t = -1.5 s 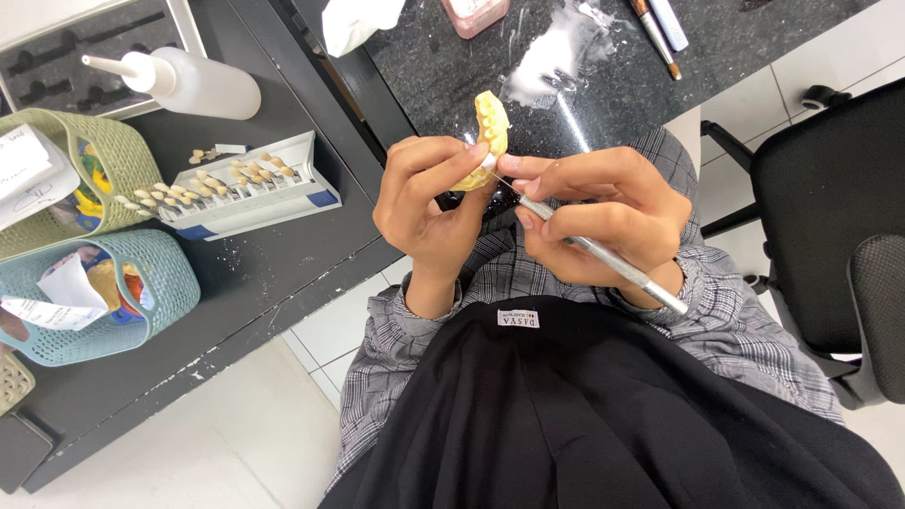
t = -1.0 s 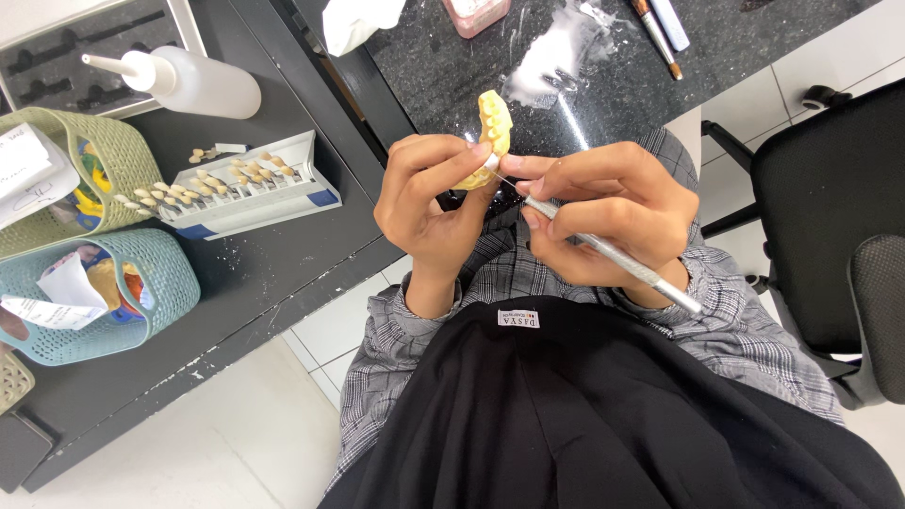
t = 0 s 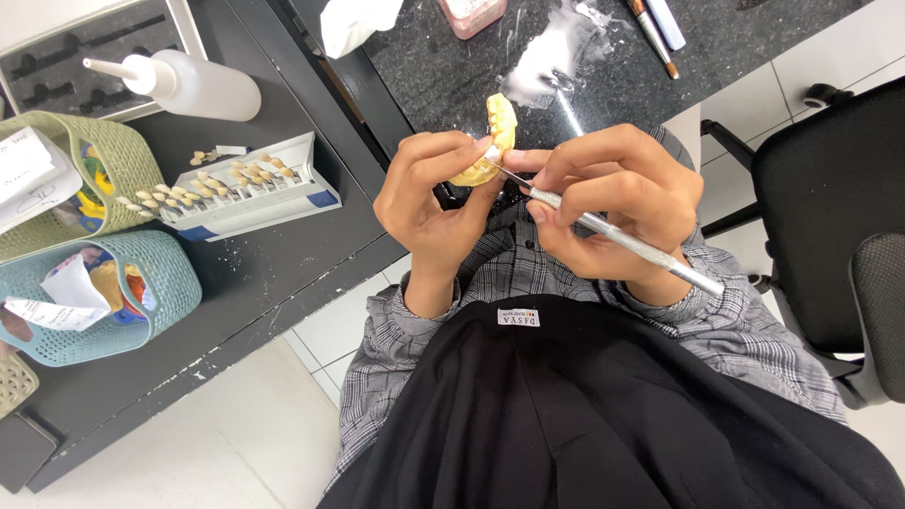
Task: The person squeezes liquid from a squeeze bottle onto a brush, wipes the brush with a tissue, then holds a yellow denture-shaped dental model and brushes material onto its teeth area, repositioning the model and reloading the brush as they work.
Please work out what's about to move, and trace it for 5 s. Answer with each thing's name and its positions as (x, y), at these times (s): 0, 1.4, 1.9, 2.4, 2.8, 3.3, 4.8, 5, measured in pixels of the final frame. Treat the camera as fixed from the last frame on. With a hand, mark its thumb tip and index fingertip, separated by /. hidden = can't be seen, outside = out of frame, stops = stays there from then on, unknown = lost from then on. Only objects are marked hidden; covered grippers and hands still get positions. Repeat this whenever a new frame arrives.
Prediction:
yellow dental model: (496, 141) (488, 145) (477, 141) (479, 136) (489, 134) (494, 132) (478, 142) (480, 153)
left hand: (507, 161)/(478, 143) (523, 153)/(482, 165) (508, 156)/(457, 143) (503, 153)/(458, 140) (517, 154)/(494, 154) (525, 150)/(498, 145) (470, 174)/(472, 126) (461, 175)/(476, 140)

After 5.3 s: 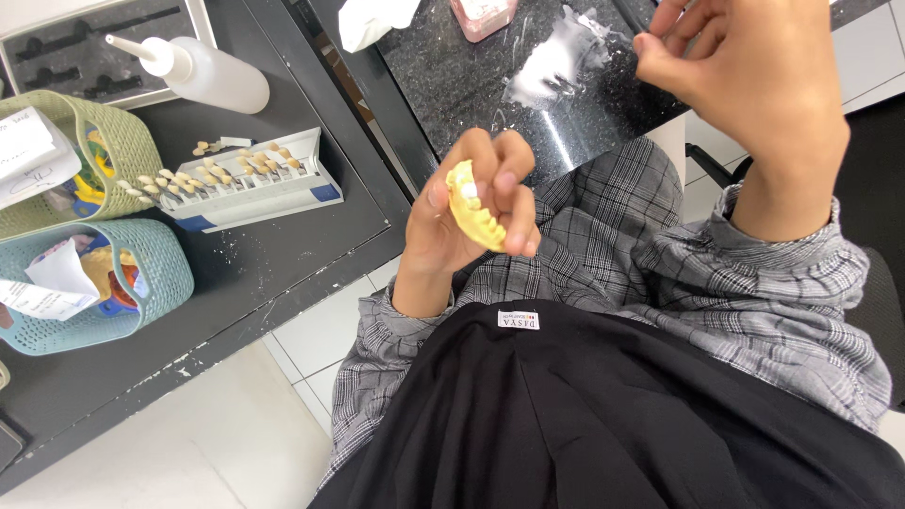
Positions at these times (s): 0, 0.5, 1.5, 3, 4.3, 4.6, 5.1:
yellow dental model: (471, 209) (453, 229) (511, 227) (514, 222) (514, 227) stops
black-handled brush: hidden (706, 70) (641, 227) (727, 289) stops
left hand: (437, 180)/(479, 191) (435, 189)/(469, 213) (512, 245)/(499, 202) (522, 240)/(506, 200) (518, 247)/(506, 206) (514, 248)/(511, 206) (505, 244)/(507, 203)
right hand: (664, 47)/(678, 37) (737, 20)/(744, 15) (535, 249)/(611, 232) (691, 327)/(629, 247) (703, 324)/(639, 242) (717, 324)/(649, 242) (708, 330)/(646, 242)

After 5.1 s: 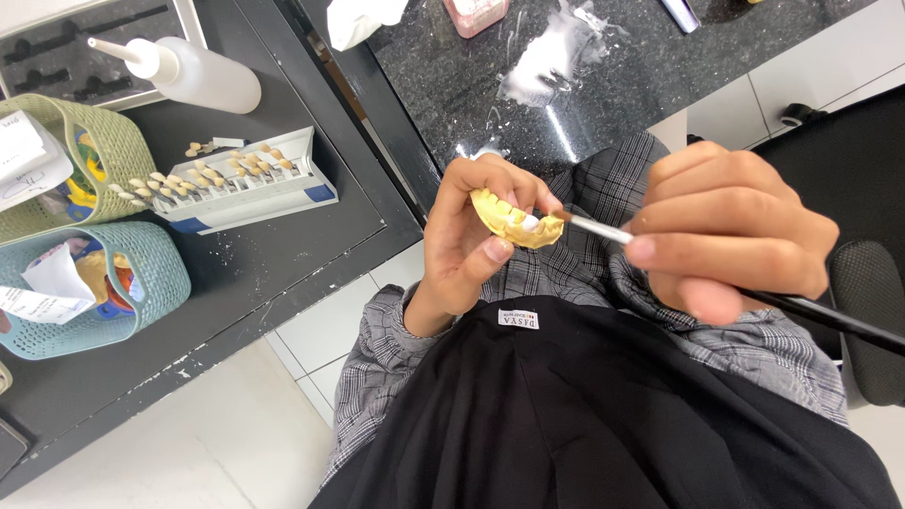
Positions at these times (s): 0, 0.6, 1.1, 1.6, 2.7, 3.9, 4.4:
black-handled brush: (735, 283) (728, 309) (725, 313) (723, 306) (724, 294) (721, 226) (721, 210)
left hand: (507, 239)/(508, 197) (513, 236)/(504, 197) (522, 236)/(503, 197) (524, 235)/(502, 199) (519, 234)/(503, 199) (493, 244)/(513, 208) (487, 232)/(525, 217)
right hand: (711, 325)/(648, 236) (694, 357)/(620, 258) (656, 350)/(602, 256) (661, 341)/(610, 250) (633, 306)/(599, 234) (674, 249)/(619, 216) (703, 228)/(633, 210)

